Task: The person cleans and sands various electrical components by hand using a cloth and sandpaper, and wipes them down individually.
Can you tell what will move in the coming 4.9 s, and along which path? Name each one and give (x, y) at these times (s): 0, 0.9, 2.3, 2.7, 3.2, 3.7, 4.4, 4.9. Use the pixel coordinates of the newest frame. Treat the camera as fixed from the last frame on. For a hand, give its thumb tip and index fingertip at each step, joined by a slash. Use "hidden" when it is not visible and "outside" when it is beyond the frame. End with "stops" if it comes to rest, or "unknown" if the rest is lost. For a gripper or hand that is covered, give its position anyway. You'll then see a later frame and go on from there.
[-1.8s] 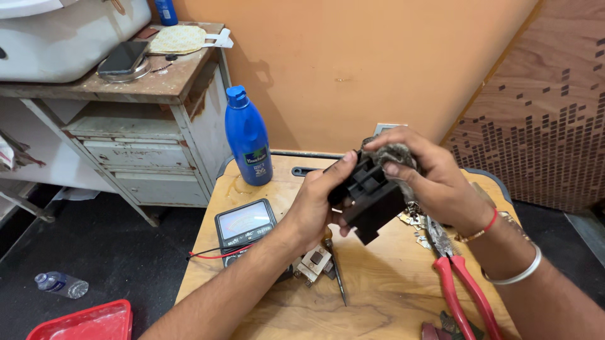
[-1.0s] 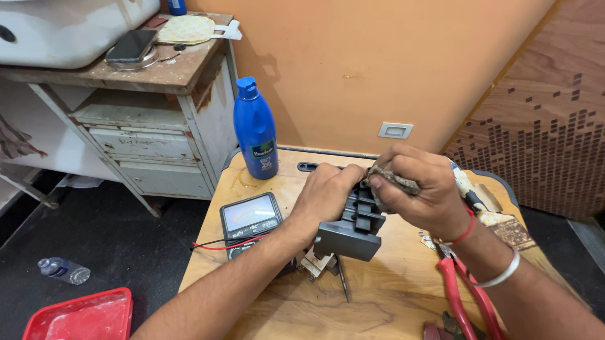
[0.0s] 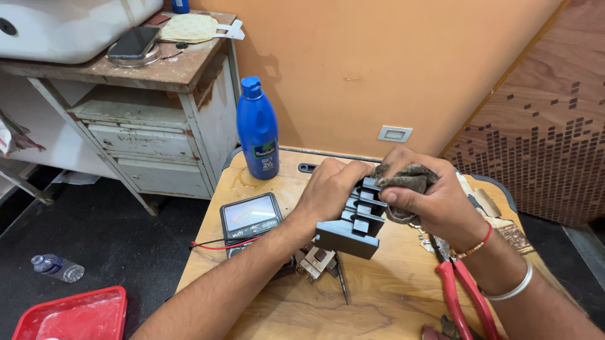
black plastic contactor housing: (354, 217) (344, 209) (347, 205) (353, 214) (351, 218) (349, 203) (356, 215) (353, 196)
grey-brown cloth rag: (406, 184) (395, 193) (412, 191) (404, 184) (403, 190) (420, 185) (402, 188) (425, 203)
left hand: (367, 165)/(365, 194) (363, 159)/(378, 178) (367, 154)/(382, 182) (369, 161)/(381, 177) (365, 167)/(376, 185) (363, 154)/(381, 170) (371, 181)/(376, 187) (348, 148)/(363, 162)
right hand: (383, 199)/(387, 192) (383, 224)/(384, 176) (439, 169)/(395, 173) (389, 188)/(390, 180) (387, 192)/(389, 179) (415, 181)/(407, 161) (379, 190)/(387, 177) (414, 220)/(402, 165)

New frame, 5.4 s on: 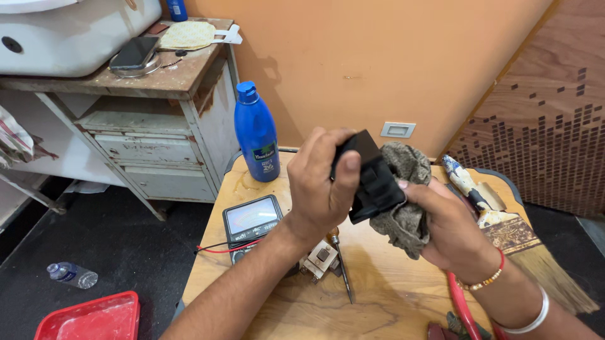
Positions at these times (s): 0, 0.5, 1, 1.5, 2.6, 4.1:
black plastic contactor housing: (371, 179) (378, 190) (371, 189) (385, 188) hidden (425, 221)
grey-brown cloth rag: (405, 198) (424, 168) (453, 174) (419, 173) (428, 180) (433, 168)
left hand: (358, 154)/(351, 134) (395, 236)/(363, 161) (383, 217)/(364, 165) (397, 221)/(379, 153) (389, 231)/(391, 186) (418, 241)/(408, 202)
right hand: (407, 184)/(385, 172) (406, 173)/(404, 160) (447, 164)/(436, 143) (405, 173)/(384, 160) (421, 178)/(416, 154) (446, 151)/(406, 144)

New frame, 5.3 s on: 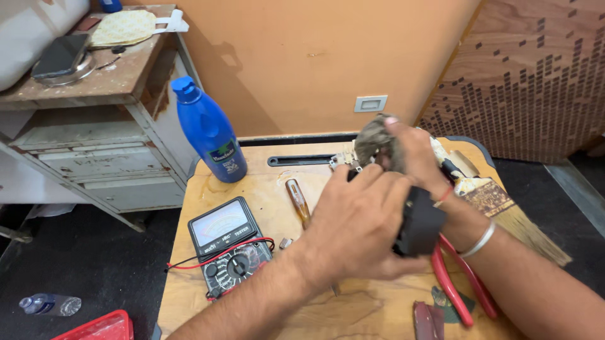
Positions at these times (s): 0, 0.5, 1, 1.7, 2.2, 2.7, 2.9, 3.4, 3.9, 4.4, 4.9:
black plastic contactor housing: (414, 219) (375, 196) (378, 189) (374, 217) (354, 169) (365, 211) (361, 220) (381, 189) (325, 134) (306, 150) (301, 145)
grey-brown cloth rag: (376, 144) (378, 127) (426, 124) (387, 198) (415, 195) (400, 201) (393, 205) (402, 171) (480, 173) (496, 118) (454, 142)
left hand: (416, 257)/(402, 193) (418, 246)/(383, 146) (405, 242)/(364, 154) (378, 231)/(367, 154) (351, 200)/(366, 140) (355, 218)/(368, 134) (356, 218)/(381, 143) (396, 217)/(372, 152) (334, 165)/(310, 116) (300, 173)/(287, 145) (292, 168)/(286, 137)
right hand: (392, 114)/(372, 138) (399, 143)/(366, 151) (445, 131)/(412, 129) (379, 188)/(358, 151) (417, 137)/(390, 117) (396, 172)/(368, 135) (390, 181)/(362, 155) (402, 146)/(386, 137) (541, 83)/(538, 82) (477, 82)/(473, 87) (426, 134)/(447, 124)

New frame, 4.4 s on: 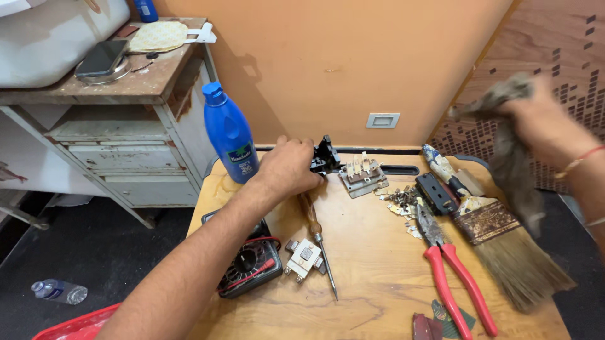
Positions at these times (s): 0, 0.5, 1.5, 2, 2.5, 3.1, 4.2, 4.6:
black plastic contactor housing: (323, 158) (318, 153) (304, 156) stops
grey-brown cloth rag: (510, 142) (466, 162) (463, 173) stops
rusty iron core with metal clip: (362, 173) (362, 173) (376, 171) (378, 171) (374, 224) (365, 230) (353, 225) (357, 226)
small brass contact strip: hidden hidden hidden hidden hidden hidden (361, 226) (392, 235)
left hand: (315, 180)/(305, 152) (307, 175)/(304, 145) (357, 170)/(365, 157) (367, 163)/(369, 157) (361, 227)/(362, 214) (358, 224)/(356, 220) (350, 239)/(347, 195) (344, 234)/(344, 204)
right hand: (493, 106)/(489, 110) (439, 153)/(461, 145) (387, 171)/(385, 166) (385, 173)/(384, 165) (389, 231)/(386, 224) (390, 221)/(393, 209) (363, 231)/(363, 217) (388, 213)/(386, 199)

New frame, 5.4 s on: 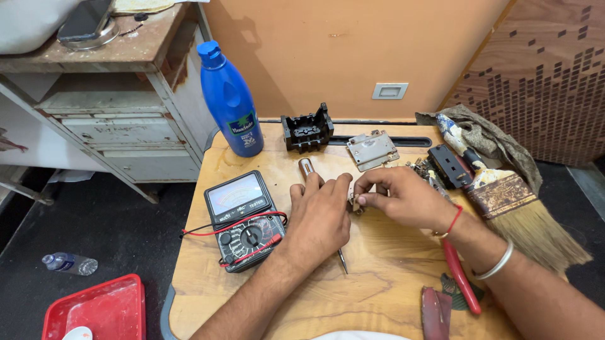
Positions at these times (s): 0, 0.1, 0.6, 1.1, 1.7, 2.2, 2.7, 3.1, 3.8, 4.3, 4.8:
rusty iron core with metal clip: (356, 203) (358, 203) (355, 201) (360, 202) (425, 168) (390, 172) (388, 178) (384, 181) (345, 189) stops
small brass contact strip: (357, 196) (371, 191) hidden hidden (381, 197) stops
left hand: (342, 216)/(346, 185) (341, 216)/(345, 181) (338, 198)/(331, 194) (347, 185)/(344, 184) (392, 170)/(387, 163) (376, 183)/(379, 172) (376, 190)/(379, 181) (373, 190)/(376, 184) (336, 194)/(333, 181) (336, 179)/(314, 188) (319, 259)/(295, 212)
right hand: (361, 199)/(360, 197) (371, 195)/(370, 195) (376, 208)/(368, 185) (371, 210)/(366, 195) (451, 169)/(447, 147) (400, 188)/(390, 163) (390, 189)/(383, 173) (384, 190)/(377, 174) (406, 193)/(400, 177) (384, 203)/(384, 191) (334, 261)/(348, 249)

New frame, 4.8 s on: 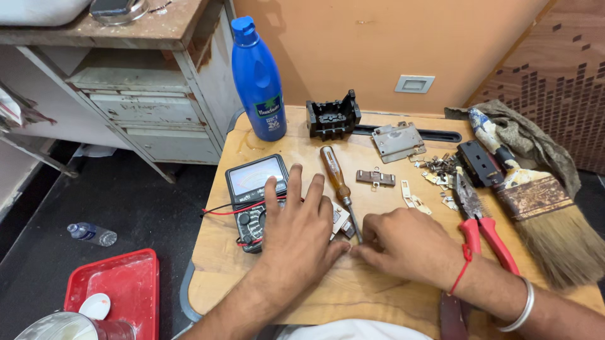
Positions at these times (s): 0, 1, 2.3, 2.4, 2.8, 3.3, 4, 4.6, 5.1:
white coil bobbin: (338, 219) (332, 215) (373, 203) (374, 207) (378, 221) (371, 212) (379, 206) (343, 149) (362, 136)
rusty E-shaped iron core: (346, 225) (334, 214) (385, 208) (387, 208) (397, 203) (392, 198) (403, 183) (416, 213) (409, 229)
left hand: (345, 245)/(323, 196) (336, 233)/(313, 218) (374, 226)/(366, 188) (381, 228)/(371, 187) (386, 227)/(395, 189) (377, 205)/(389, 184) (368, 213)/(379, 180) (334, 163)/(341, 148) (361, 146)/(362, 132)
right hand: (359, 249)/(372, 239) (352, 239)/(359, 223) (393, 221)/(369, 179) (395, 224)/(376, 179) (408, 229)/(386, 186) (398, 218)/(379, 177) (413, 195)/(410, 162) (422, 218)/(402, 181) (420, 241)/(391, 203)

